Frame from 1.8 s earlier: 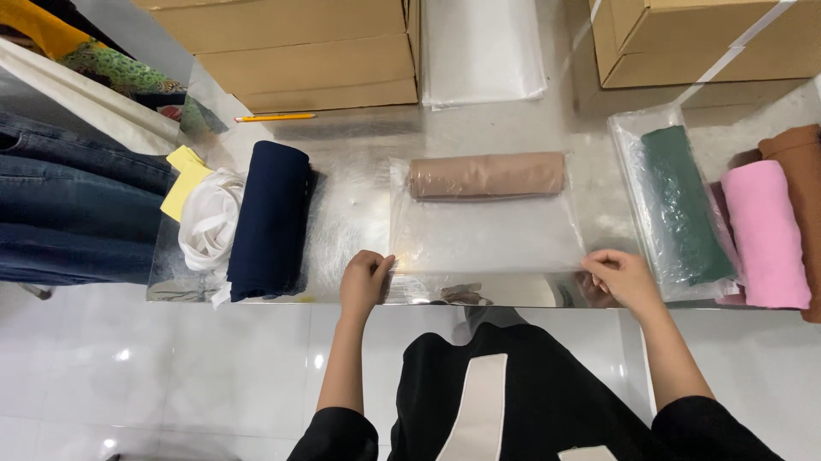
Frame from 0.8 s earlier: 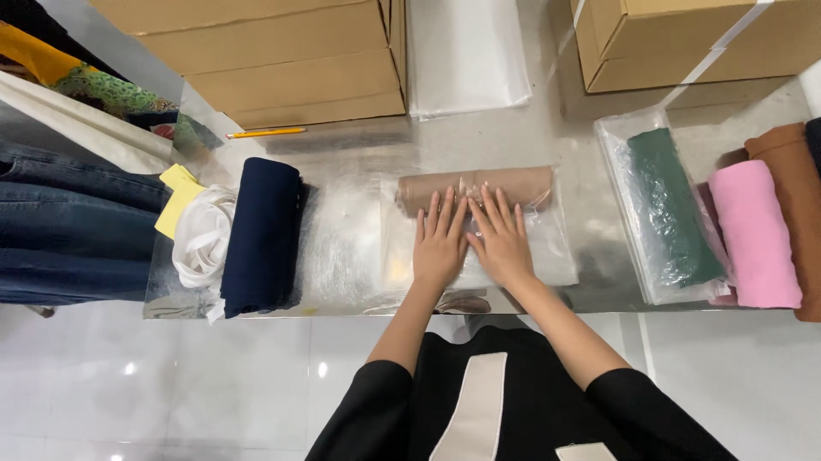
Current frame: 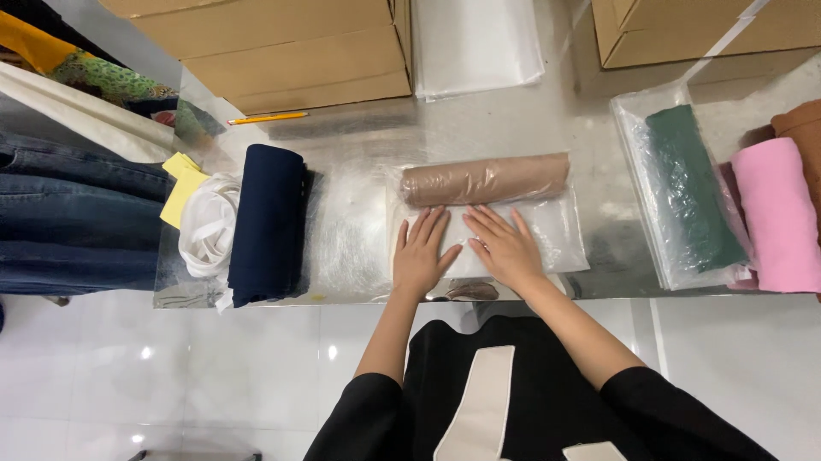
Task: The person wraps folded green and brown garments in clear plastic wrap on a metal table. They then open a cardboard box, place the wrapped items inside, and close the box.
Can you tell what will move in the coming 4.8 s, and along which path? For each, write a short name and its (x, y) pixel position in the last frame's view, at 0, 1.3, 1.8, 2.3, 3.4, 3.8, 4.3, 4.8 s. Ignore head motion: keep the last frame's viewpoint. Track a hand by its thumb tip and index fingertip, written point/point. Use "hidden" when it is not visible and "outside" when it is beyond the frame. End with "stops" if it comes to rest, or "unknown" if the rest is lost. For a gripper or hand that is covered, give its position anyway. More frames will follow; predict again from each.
light brown rolled garment in clear plastic: (486, 181) (477, 175) (478, 176) (482, 134) (489, 209) (491, 211) (485, 206) (505, 208)
left hand: (462, 248)/(449, 213) (397, 194)/(389, 217) (394, 210)/(394, 210) (380, 153)/(381, 160) (393, 243)/(397, 245) (472, 196)/(466, 176) (441, 216)/(415, 190) (402, 220)/(383, 207)
right hand: (468, 241)/(461, 218) (560, 185)/(569, 195) (566, 201)/(564, 202) (578, 135)/(572, 137) (582, 214)/(587, 217) (478, 180)/(473, 170) (475, 209)/(487, 173) (535, 246)/(545, 200)

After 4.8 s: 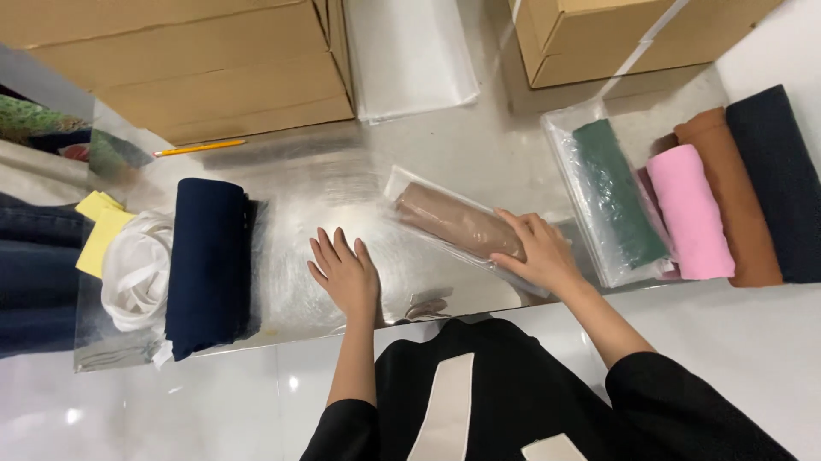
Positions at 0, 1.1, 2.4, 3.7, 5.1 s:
light brown rolled garment in clear plastic: (462, 223) hidden hidden (578, 204) (578, 204)
cardboard box with hinged lid: hidden outside outside (369, 167) (438, 274)
left hand: (360, 242)/(339, 231) (238, 141)/(216, 111) (89, 55)/outside (374, 262)/(399, 246) (411, 242)/(431, 203)
right hand: (493, 257)/(498, 211) outside outside (506, 228)/(497, 220) (527, 236)/(525, 200)

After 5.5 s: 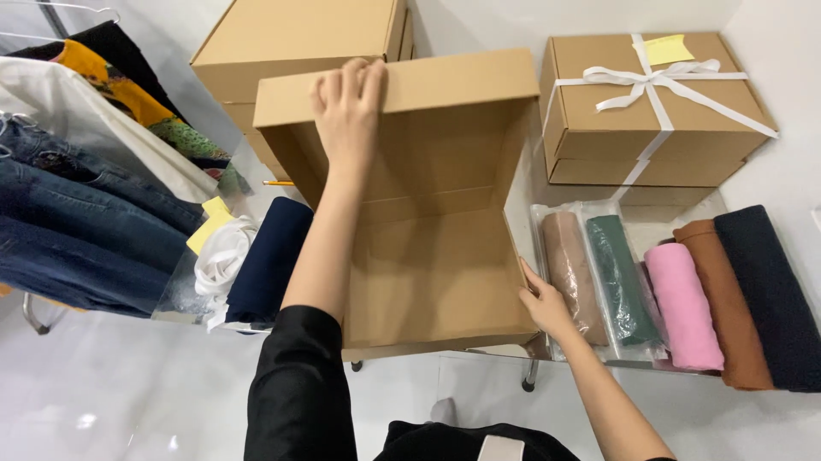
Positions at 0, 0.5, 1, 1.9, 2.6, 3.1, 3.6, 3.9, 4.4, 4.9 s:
light brown rolled garment in clear plastic: (572, 277) (572, 277) (551, 269) (559, 247) (424, 234) stops
green rolled garment in clear plastic: (620, 279) (620, 279) (620, 279) (620, 279) (620, 279) (620, 279) (611, 263) (589, 268) (573, 273) (558, 179)
cardboard box with hinged lid: (430, 256) (417, 258) (415, 273) (419, 270) (425, 268) (422, 271) (418, 272) (419, 270) (420, 268) (429, 270)
left hand: (372, 74)/(377, 63) (408, 219)/(393, 166) (414, 272)/(393, 253) (386, 271)/(371, 259) (327, 277)/(317, 251) (333, 267)/(327, 240) (332, 267)/(331, 239) (333, 263)/(334, 239) (335, 257)/(332, 237) (330, 254)/(331, 241)
right hand: (522, 289)/(520, 258) (529, 266)/(533, 250) (542, 264)/(570, 259) (544, 256)/(580, 237) (431, 253)/(416, 214) (427, 250)/(422, 220) (615, 256)/(643, 251) (574, 272)/(605, 266) (551, 275)/(599, 279) (543, 198)/(583, 182)

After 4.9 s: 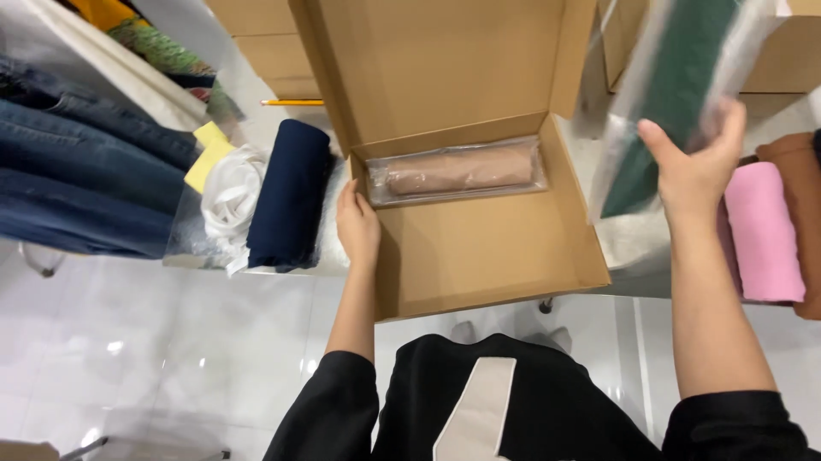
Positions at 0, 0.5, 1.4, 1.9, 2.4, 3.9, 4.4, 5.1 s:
green rolled garment in clear plastic: (673, 96) (475, 238) (478, 239) (478, 239) hidden hidden hidden hidden
cardboard box with hinged lid: (472, 211) (467, 208) (470, 201) (490, 210) (483, 244) (484, 238) (506, 175) (493, 96)
left hand: (356, 197)/(355, 181) (351, 191)/(354, 182) (345, 188)/(335, 171) (321, 221)/(332, 210) (366, 282)/(331, 258) (374, 320)/(371, 305) (307, 259)/(329, 201) (283, 163)/(293, 113)
right hand: (645, 123)/(709, 100) (474, 242)/(471, 220) (574, 73)/(581, 51) (618, 188)/(622, 170) (624, 320)/(613, 310) (605, 282)/(605, 268) (732, 166)/(669, 146) (718, 92)/(686, 58)

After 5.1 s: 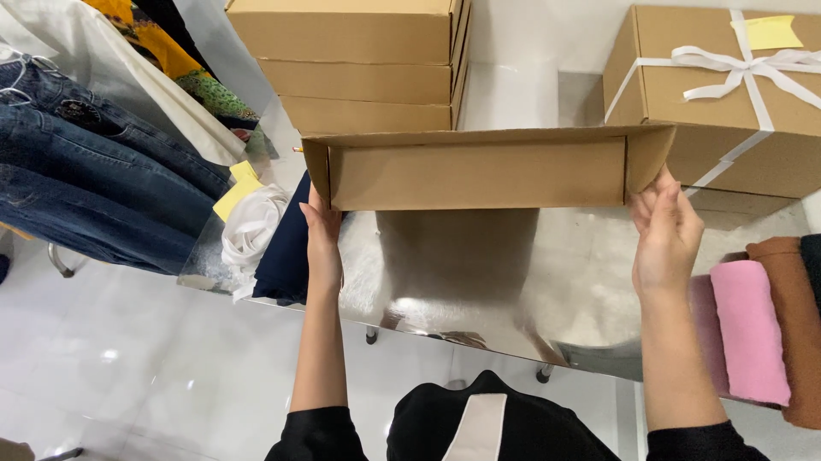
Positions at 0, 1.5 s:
left hand: (302, 204)/(318, 163) (308, 131)/(324, 119)
right hand: (675, 188)/(655, 155) (691, 118)/(662, 107)

